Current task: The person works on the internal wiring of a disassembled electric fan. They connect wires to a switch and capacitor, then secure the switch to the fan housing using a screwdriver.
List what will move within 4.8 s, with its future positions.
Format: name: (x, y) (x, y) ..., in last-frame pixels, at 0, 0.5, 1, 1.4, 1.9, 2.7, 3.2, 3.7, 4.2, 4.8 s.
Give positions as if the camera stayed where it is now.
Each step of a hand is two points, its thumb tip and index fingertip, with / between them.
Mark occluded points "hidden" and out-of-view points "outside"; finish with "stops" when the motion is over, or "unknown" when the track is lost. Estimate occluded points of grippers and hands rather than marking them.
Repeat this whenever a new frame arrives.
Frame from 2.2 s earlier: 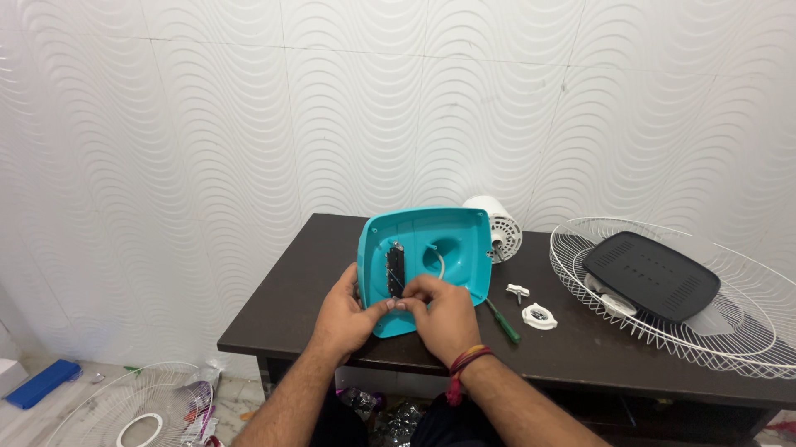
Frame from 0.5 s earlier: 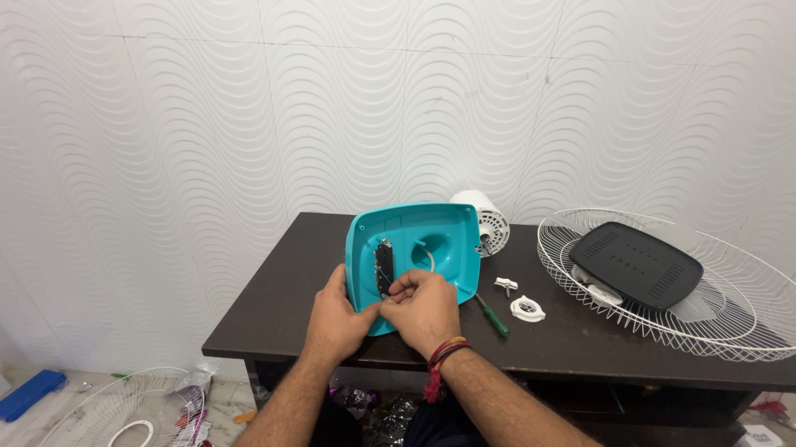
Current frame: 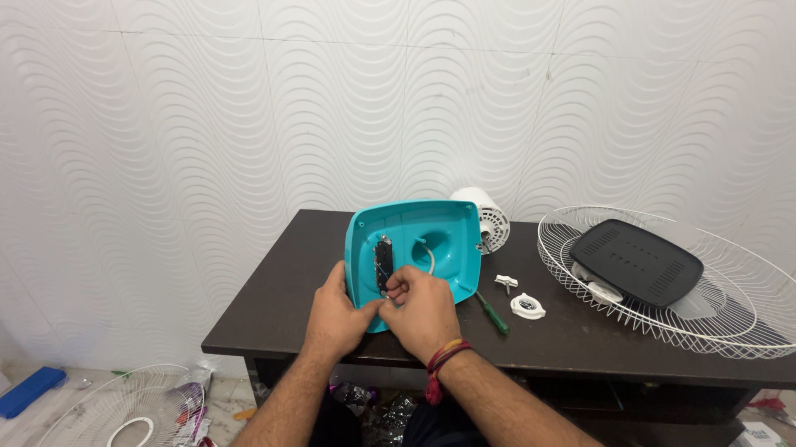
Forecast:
small metal screw: hidden hidden hidden hidden hidden hidden (500, 276) (386, 295) stops
right hand: (384, 303)/(392, 288) (384, 303)/(385, 293) (395, 305)/(392, 299) (532, 285)/(528, 280) (529, 298)/(521, 294) (528, 299)/(531, 300) (508, 270)/(500, 274) (396, 302)/(391, 299) (392, 307)/(388, 299) (394, 300)/(390, 297)

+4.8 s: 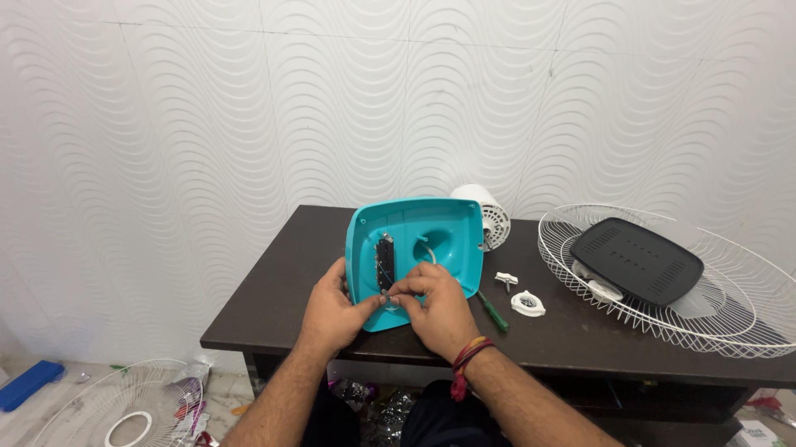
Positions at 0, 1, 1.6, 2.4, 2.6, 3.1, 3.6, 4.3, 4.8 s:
green-handled screwdriver: (493, 312) (493, 312) (493, 312) (493, 312) (493, 312) (493, 312) (483, 296) (443, 302) (433, 319)
right hand: (395, 297)/(391, 294) (389, 299)/(393, 296) (388, 297)/(391, 294) (392, 296)/(404, 290) (387, 296)/(395, 291) (402, 294)/(393, 292) (487, 296)/(491, 284) (444, 309)/(435, 294) (424, 321)/(416, 303)

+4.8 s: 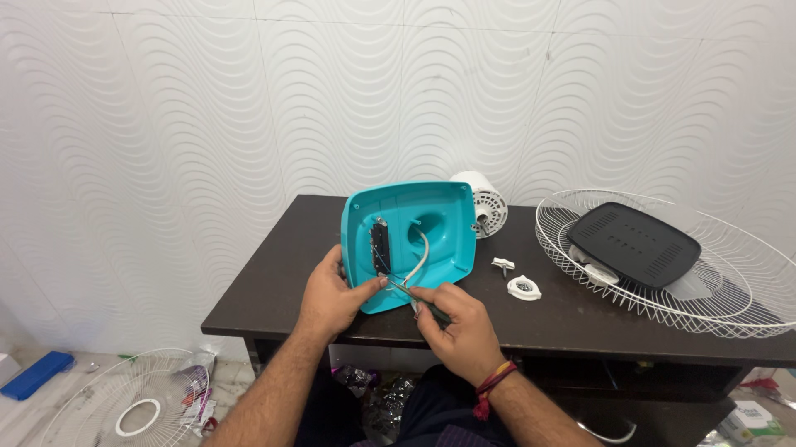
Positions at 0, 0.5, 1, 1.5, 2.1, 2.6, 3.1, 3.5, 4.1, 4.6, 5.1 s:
green-handled screwdriver: (425, 304) (425, 308) (402, 284) (409, 290) (401, 282) (405, 286) (406, 288) (406, 290) (411, 290) (399, 285) (399, 284)
right hand: (420, 308)/(411, 291) (416, 313)/(408, 293) (407, 297)/(415, 293) (411, 297)/(411, 287) (405, 287)/(413, 287) (409, 291)/(415, 289) (410, 296)/(415, 286) (405, 291)/(417, 284) (411, 294)/(421, 282) (407, 281)/(421, 287) (407, 281)/(419, 287)

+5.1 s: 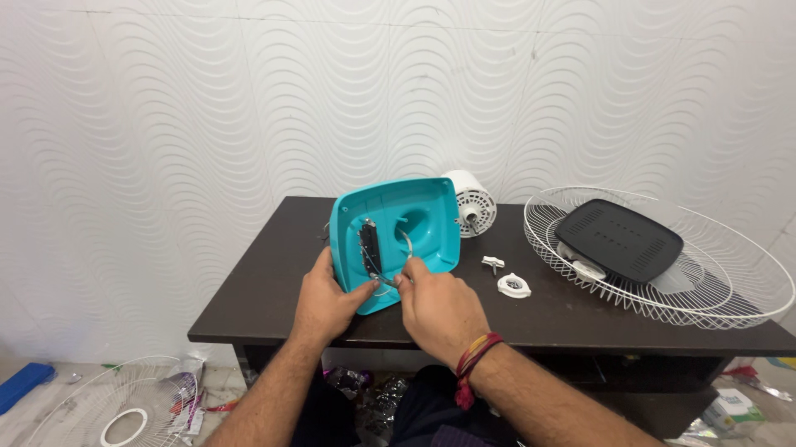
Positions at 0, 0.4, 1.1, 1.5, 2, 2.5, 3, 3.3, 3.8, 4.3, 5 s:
green-handled screwdriver: (393, 284) (399, 289) (399, 288) (394, 285) (390, 284) (388, 285) (405, 288) (484, 275) (480, 270) (471, 284) (471, 285)
left hand: (378, 283)/(355, 250) (377, 284)/(356, 252) (375, 282)/(356, 255) (377, 285)/(356, 254) (376, 284)/(355, 254) (374, 285)/(356, 257) (374, 287)/(355, 255) (369, 282)/(357, 256) (360, 275)/(349, 259) (352, 269)/(350, 258) (345, 273)/(335, 248)
right hand: (400, 281)/(412, 287) (403, 286)/(414, 293) (398, 296)/(406, 287) (403, 287)/(414, 285) (397, 287)/(410, 294) (394, 299)/(405, 295) (408, 285)/(411, 289) (476, 275)/(470, 261) (475, 284)/(472, 269) (459, 289)/(459, 271) (402, 308)/(406, 268)

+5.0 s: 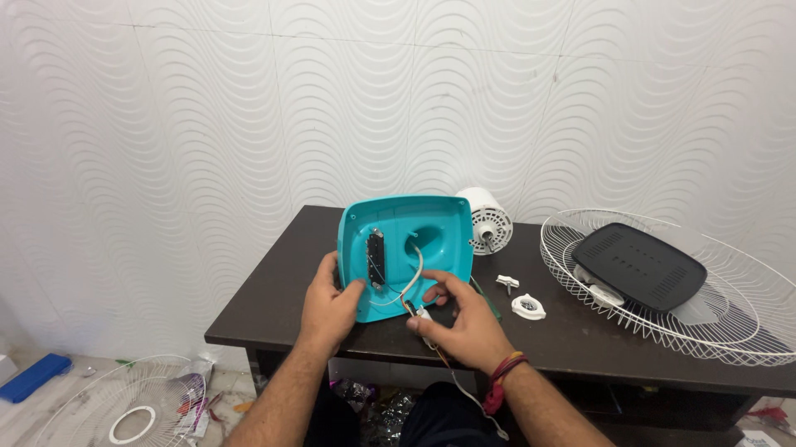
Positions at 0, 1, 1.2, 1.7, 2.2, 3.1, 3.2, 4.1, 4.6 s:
white cylindrical capacitor with wires: (425, 323) (447, 306) (444, 295) (455, 269) (454, 256) hidden hidden (421, 284) (418, 286)
left hand: (362, 282)/(353, 256) (357, 261)/(358, 198) (369, 207)/(349, 200) (346, 246)/(340, 212) (348, 244)/(335, 234) (347, 253)/(308, 218) (361, 254)/(330, 229) (386, 291)/(348, 267) (391, 293)/(346, 272)
right hand: (417, 321)/(422, 280) (444, 299)/(436, 286) (445, 286)/(436, 277) (447, 276)/(450, 251) (439, 264)/(447, 230) (423, 265)/(415, 262) (423, 266)/(412, 260) (412, 288)/(431, 251) (410, 289)/(434, 264)

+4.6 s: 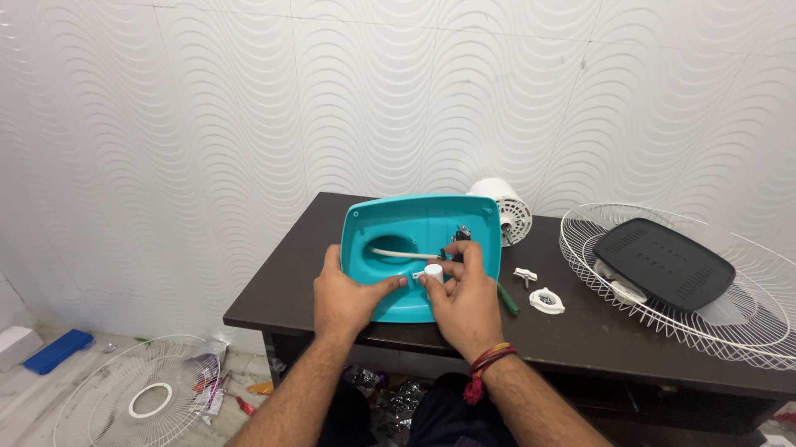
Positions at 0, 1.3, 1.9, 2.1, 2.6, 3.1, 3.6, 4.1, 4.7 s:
left hand: (405, 280)/(361, 259) (411, 278)/(408, 266) stops
right hand: (424, 277)/(450, 252) (424, 278)/(443, 263) (425, 277)/(441, 267) (425, 277)/(437, 265) (425, 278)/(431, 271) (423, 280)/(429, 273) (423, 280)/(429, 271) (425, 281)/(431, 270) (551, 276)/(550, 274)

